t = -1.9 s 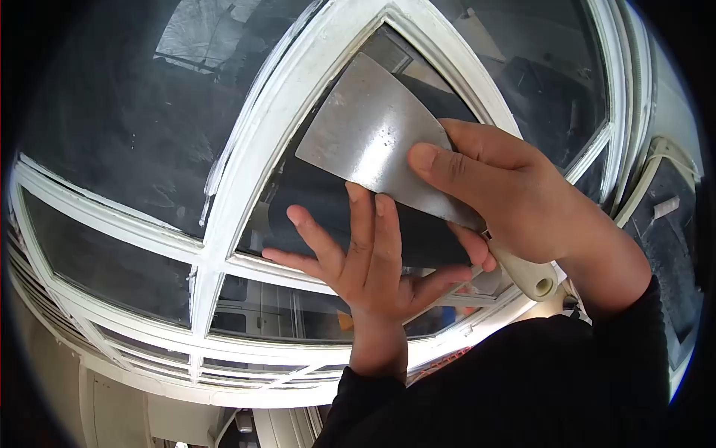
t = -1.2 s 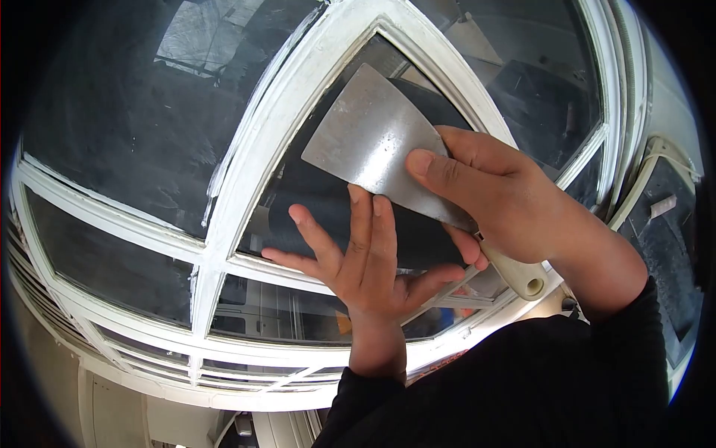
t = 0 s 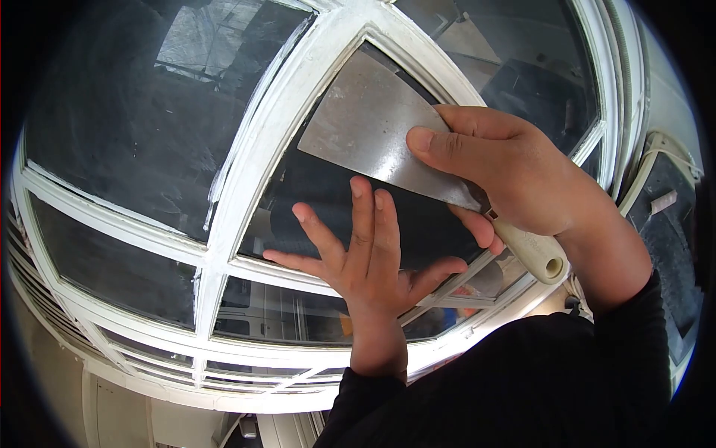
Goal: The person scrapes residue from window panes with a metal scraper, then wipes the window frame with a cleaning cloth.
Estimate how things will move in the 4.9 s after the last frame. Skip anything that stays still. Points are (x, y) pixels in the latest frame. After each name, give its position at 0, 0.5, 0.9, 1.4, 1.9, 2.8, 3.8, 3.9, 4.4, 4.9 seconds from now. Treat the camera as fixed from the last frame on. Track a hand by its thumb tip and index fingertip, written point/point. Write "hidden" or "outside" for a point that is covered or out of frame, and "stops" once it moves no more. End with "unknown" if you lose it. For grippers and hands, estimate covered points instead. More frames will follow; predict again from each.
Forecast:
metal scraper with cream handle: (408, 151) (401, 155) (393, 158) (390, 180) (358, 246) (514, 304) (566, 214) (563, 178) (538, 139) (528, 119)
right hand: (420, 139)/(421, 173) (409, 153)/(413, 188) (404, 148)/(407, 183) (397, 172)/(398, 201) (364, 249)/(362, 256) (526, 320)/(529, 310) (577, 227)/(572, 231) (570, 197)/(564, 197) (550, 152)/(542, 145) (542, 132)/(537, 129)

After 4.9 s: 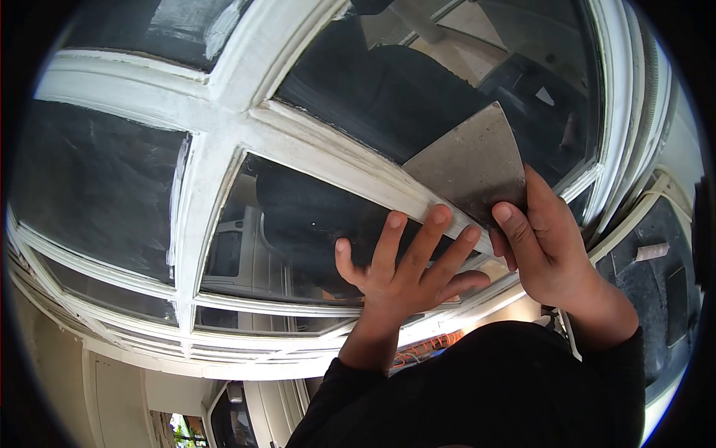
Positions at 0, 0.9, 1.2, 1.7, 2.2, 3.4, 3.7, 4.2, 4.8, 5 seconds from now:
metal scraper with cream handle: (487, 185) (510, 166) (553, 209) (510, 334) (458, 382) (504, 430) (497, 413) (455, 373) (503, 374) (520, 365)
left hand: (489, 287)/(471, 221) (484, 271)/(463, 223) (473, 313)/(458, 276) (483, 340)/(460, 312) (431, 392)/(421, 394) outside/(438, 444) (439, 405)/(436, 395) (415, 365)/(415, 367) (448, 351)/(450, 348) (450, 349)/(453, 347)
right hand: (497, 208)/(498, 195) (524, 207)/(523, 186) (560, 223)/(547, 219) (521, 344)/(517, 322) (468, 394)/(469, 378) (507, 443)/(516, 431) (504, 429)/(510, 415) (461, 393)/(467, 381) (511, 382)/(510, 365) (520, 378)/(523, 367)

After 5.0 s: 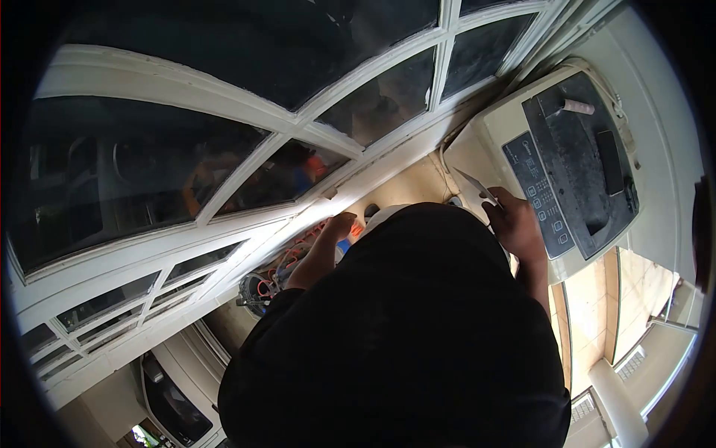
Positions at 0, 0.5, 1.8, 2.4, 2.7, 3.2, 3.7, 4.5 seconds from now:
metal scraper with cream handle: (483, 192) (499, 195) (437, 203) (377, 232) (315, 209) (282, 198) (279, 195) (274, 200)
left hand: (353, 220)/(355, 218) (380, 254)/(375, 252) (350, 251)/(352, 246) (316, 243)/(314, 235) (265, 250)/(245, 234) (279, 225)/(257, 197) (277, 223)/(258, 196) (272, 234)/(256, 219)
right hand: (489, 207)/(489, 194) (504, 211)/(498, 195) (441, 221)/(440, 228) (380, 250)/(380, 252) (318, 220)/(315, 219) (280, 204)/(279, 202) (276, 201)/(276, 197) (273, 205)/(274, 204)

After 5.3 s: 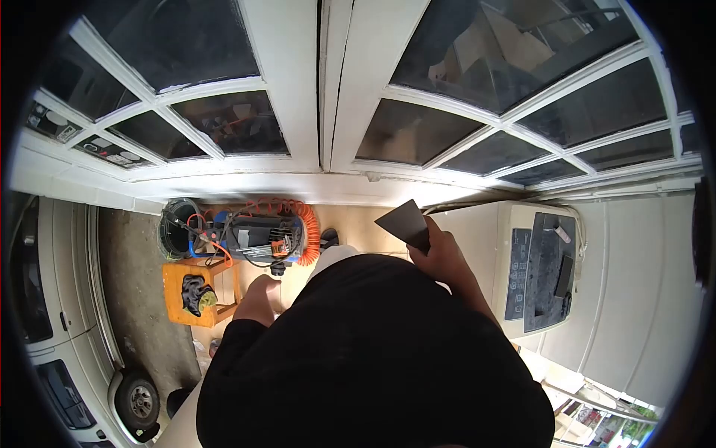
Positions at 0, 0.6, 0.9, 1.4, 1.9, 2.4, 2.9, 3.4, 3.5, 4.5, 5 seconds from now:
metal scraper with cream handle: (411, 230) (442, 319) (430, 327) (276, 314) (299, 333) (338, 321) (449, 288) (501, 232) (508, 225) (532, 191) (529, 188)
grey and green cleaning cloth: (198, 295) (198, 295) (198, 295) (198, 295) (198, 291) (211, 291) (330, 199) (418, 103) (428, 109) (411, 101) (386, 106)
left hand: (283, 279)/(276, 278) (323, 321)/(317, 311) (294, 333)/(288, 327) (247, 343)/(244, 338) (204, 302)/(189, 295) (210, 295)/(208, 291) (330, 207)/(313, 196) (440, 128)/(449, 111) (444, 131)/(456, 114) (433, 127)/(440, 109) (403, 114)/(392, 104)
right hand: (411, 248)/(419, 219) (439, 335)/(449, 309) (420, 342)/(420, 326) (276, 327)/(272, 309) (292, 335)/(296, 327) (329, 328)/(328, 321) (439, 291)/(435, 278) (491, 228)/(484, 216) (494, 220)/(486, 209) (520, 189)/(509, 181) (516, 186)/(505, 179)

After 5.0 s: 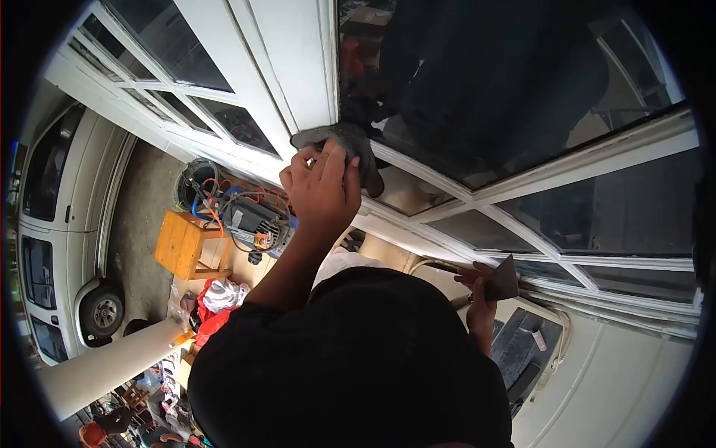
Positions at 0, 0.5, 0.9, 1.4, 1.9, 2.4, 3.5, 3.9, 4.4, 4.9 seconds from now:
metal scraper with cream handle: (498, 283) (494, 282) (502, 301) (506, 300) (502, 297) (487, 293) (486, 293) (485, 295) (489, 307) (487, 304)
grey and green cleaning cloth: (341, 149) (373, 138) (457, 182) (610, 96) outside (371, 36) (341, 162) (345, 165) (392, 187) (360, 176)
left hand: (352, 161)/(342, 149) (390, 166)/(397, 156) (468, 199)/(480, 195) (636, 121)/(655, 123) outside (375, 42)/(386, 15) (397, 189)/(368, 166) (403, 195)/(353, 163) (459, 238)/(433, 197) (416, 210)/(384, 182)
right hand: (482, 276)/(475, 264) (480, 275)/(473, 262) (489, 291)/(483, 279) (493, 290)/(486, 277) (488, 291)/(480, 280) (475, 287)/(467, 277) (471, 288)/(464, 280) (471, 290)/(464, 282) (475, 302)/(467, 297) (472, 302)/(467, 296)

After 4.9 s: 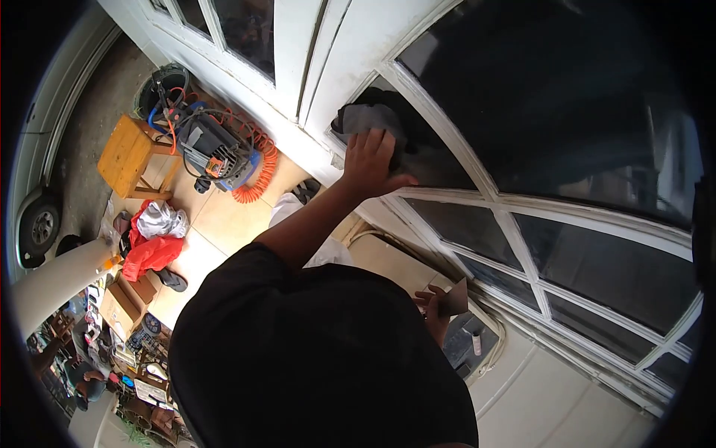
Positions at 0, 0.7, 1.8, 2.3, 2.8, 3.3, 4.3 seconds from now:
metal scraper with cream handle: (451, 301) (448, 298) (448, 341) (428, 339) (409, 334) (353, 339) (349, 342)
grey and green cleaning cloth: (367, 125) (363, 186) (440, 193) (440, 191) (379, 126) (361, 114) (314, 178)
left hand: (413, 184)/(388, 142) (410, 193)/(373, 166) (474, 249)/(456, 185) (455, 219)/(451, 163) (406, 131)/(375, 81) (397, 154)/(370, 92) (328, 168)/(316, 151)
right hand: (437, 295)/(430, 287) (436, 289)/(426, 282) (443, 332)/(438, 321) (422, 334)/(418, 324) (401, 327)/(395, 313) (339, 328)/(338, 314) (336, 332)/(335, 321)

